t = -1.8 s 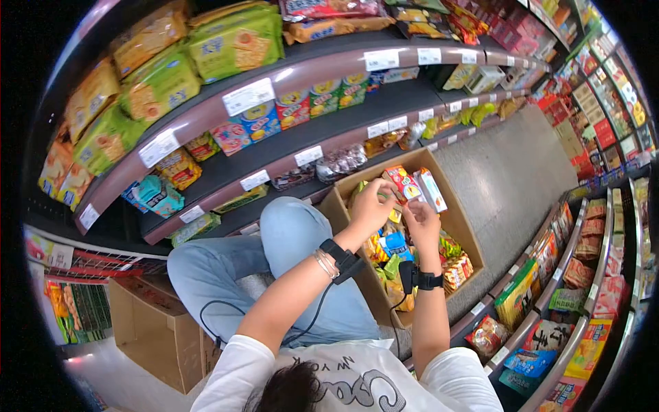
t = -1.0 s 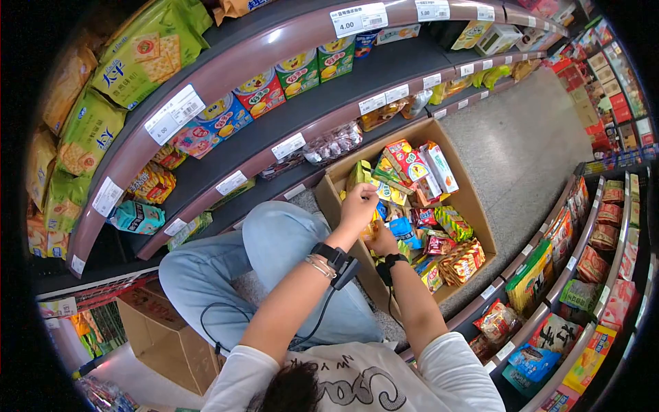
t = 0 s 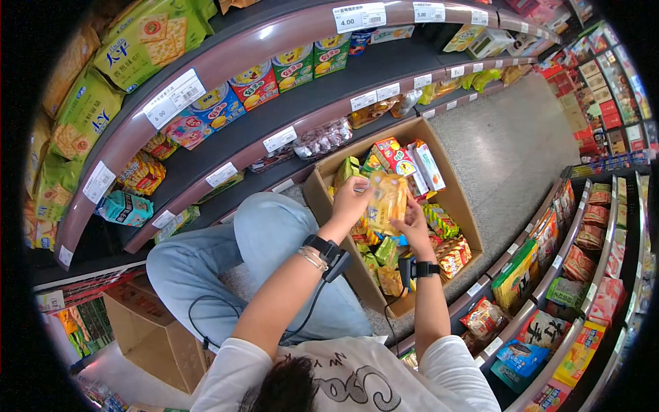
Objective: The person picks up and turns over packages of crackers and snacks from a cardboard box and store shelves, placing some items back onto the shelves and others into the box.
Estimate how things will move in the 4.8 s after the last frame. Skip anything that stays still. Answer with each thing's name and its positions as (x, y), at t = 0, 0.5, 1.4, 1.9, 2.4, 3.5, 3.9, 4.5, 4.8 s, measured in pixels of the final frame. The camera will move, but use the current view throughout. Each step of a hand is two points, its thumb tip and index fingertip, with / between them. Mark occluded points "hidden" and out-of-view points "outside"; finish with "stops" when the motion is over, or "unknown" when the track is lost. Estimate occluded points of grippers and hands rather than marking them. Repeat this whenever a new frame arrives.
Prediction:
yellow cracker pack: (387, 202) (397, 186) (389, 210) (372, 178) (383, 197) (379, 194) (247, 129) (62, 79) hidden
left hand: (373, 189)/(365, 182) (387, 208)/(384, 186) (369, 190)/(375, 179) (381, 205)/(379, 183) (361, 186)/(371, 182) (324, 188)/(345, 174) (164, 182)/(158, 140) unknown
right hand: (391, 220)/(407, 200) (403, 208)/(414, 184) (407, 222)/(410, 204) (368, 222)/(381, 197) (406, 206)/(420, 189) (404, 202)/(417, 180) (281, 143)/(302, 82) unknown

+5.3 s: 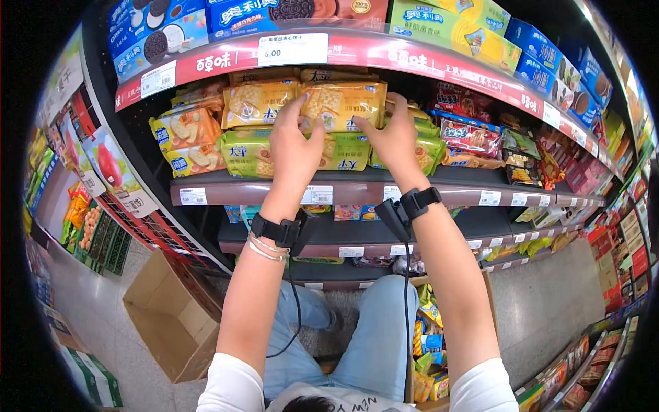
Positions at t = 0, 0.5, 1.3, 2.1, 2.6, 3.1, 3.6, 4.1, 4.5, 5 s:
green cracker pack: (428, 290) (428, 290) (428, 290) (431, 288) (461, 291) (470, 297) (470, 299) (464, 294) (473, 289) (439, 283)
left hand: (319, 119)/(303, 95) (393, 154)/(387, 132) (439, 297)/(438, 294) (437, 287)/(436, 285) (438, 275)/(438, 289) (454, 284)/(453, 287) (457, 298)/(451, 278) (455, 290)/(454, 286) (456, 280)/(460, 283) (418, 269)/(418, 266)
right hand: (359, 120)/(388, 98) (423, 162)/(433, 154) (439, 324)/(443, 324) (421, 295)/(430, 301) (462, 310)/(472, 298) (481, 311)/(482, 305) (470, 310)/(479, 300) (464, 308)/(478, 299) (478, 307)/(480, 298) (449, 299)/(452, 284)

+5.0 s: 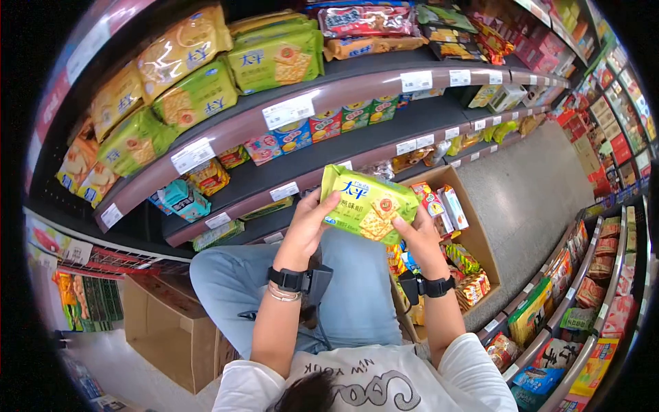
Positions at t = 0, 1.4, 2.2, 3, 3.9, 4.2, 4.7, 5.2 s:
green cracker pack: (369, 204) (314, 185) (297, 71) (278, 12) (266, 18) stops
left hand: (337, 193)/(343, 187) (309, 206)/(301, 183) (261, 100)/(220, 51) (255, 31)/outside (243, 31)/(234, 18) (367, 101)/(367, 94) (413, 226)/(413, 223) (418, 222)/(417, 219)
right hand: (393, 220)/(394, 197) (310, 238)/(344, 171) (330, 75)/(347, 45) (301, 4)/outside (330, 38)/(370, 10) (416, 135)/(423, 123) (422, 268)/(424, 265) (387, 250)/(395, 239)

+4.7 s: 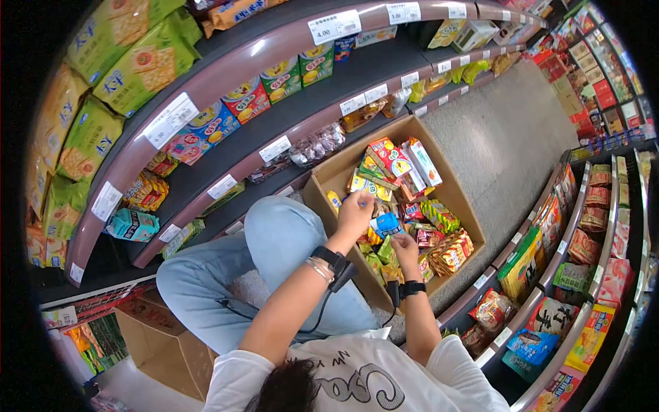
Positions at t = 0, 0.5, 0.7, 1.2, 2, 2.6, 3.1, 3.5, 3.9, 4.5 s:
yellow and red striped snack bag: (372, 236) (371, 231) (371, 230) (370, 225) (373, 213) (374, 210) (384, 187) (368, 191) (374, 194) (378, 190)
left hand: (370, 200)/(370, 197) (375, 194)/(374, 190) (375, 193)/(375, 189) (368, 191)/(369, 188) (368, 191)/(374, 187) stops
right hand: (392, 239)/(394, 235) (352, 222)/(360, 207) (351, 218)/(358, 209) (360, 228)/(369, 214) (390, 214)/(389, 198) (383, 222)/(388, 199) (374, 208)/(393, 190) (381, 205)/(393, 184) (389, 201)/(393, 184) (385, 200)/(395, 183)

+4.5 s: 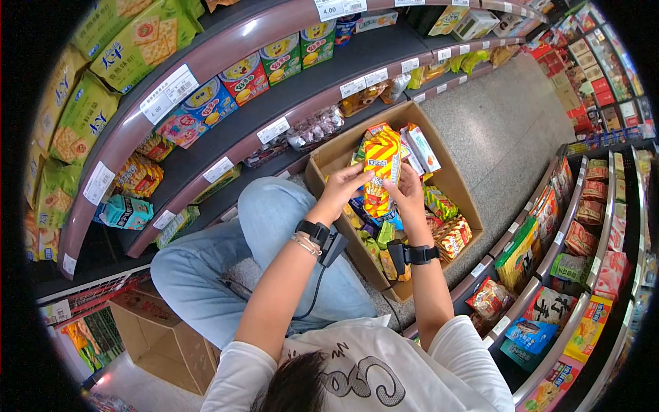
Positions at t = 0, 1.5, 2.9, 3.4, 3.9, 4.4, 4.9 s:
yellow and red striped snack bag: (380, 170) (344, 169) (162, 165) (162, 158) stops
left hand: (371, 172)/(374, 163) (328, 175)/(336, 155) (163, 181)/(148, 175) (159, 178)/(156, 178) (308, 151)/(310, 149) (354, 175)/(355, 176) (364, 171)/(364, 172)
right hand: (386, 181)/(397, 164) (366, 191)/(371, 158) (164, 167)/(167, 155) (177, 160)/(179, 147) (310, 160)/(307, 159) (391, 191)/(388, 192) (396, 153)/(392, 166)

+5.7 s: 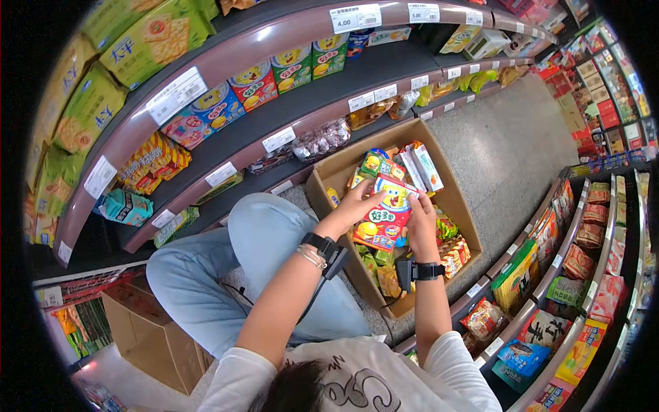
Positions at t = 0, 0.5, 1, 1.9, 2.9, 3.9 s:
red cartoon snack box: (385, 213) (368, 213) (364, 201) (363, 205) (361, 202) (358, 209)
left hand: (385, 193)/(381, 181) (360, 183)/(365, 176) (364, 190)/(361, 167) (369, 199)/(363, 169) (362, 186)/(371, 173) (343, 176)/(357, 174)
right hand: (411, 196)/(411, 188) (382, 216)/(385, 201) (373, 207)/(378, 186) (363, 224)/(375, 191) (377, 211)/(387, 182) (377, 215)/(398, 187)

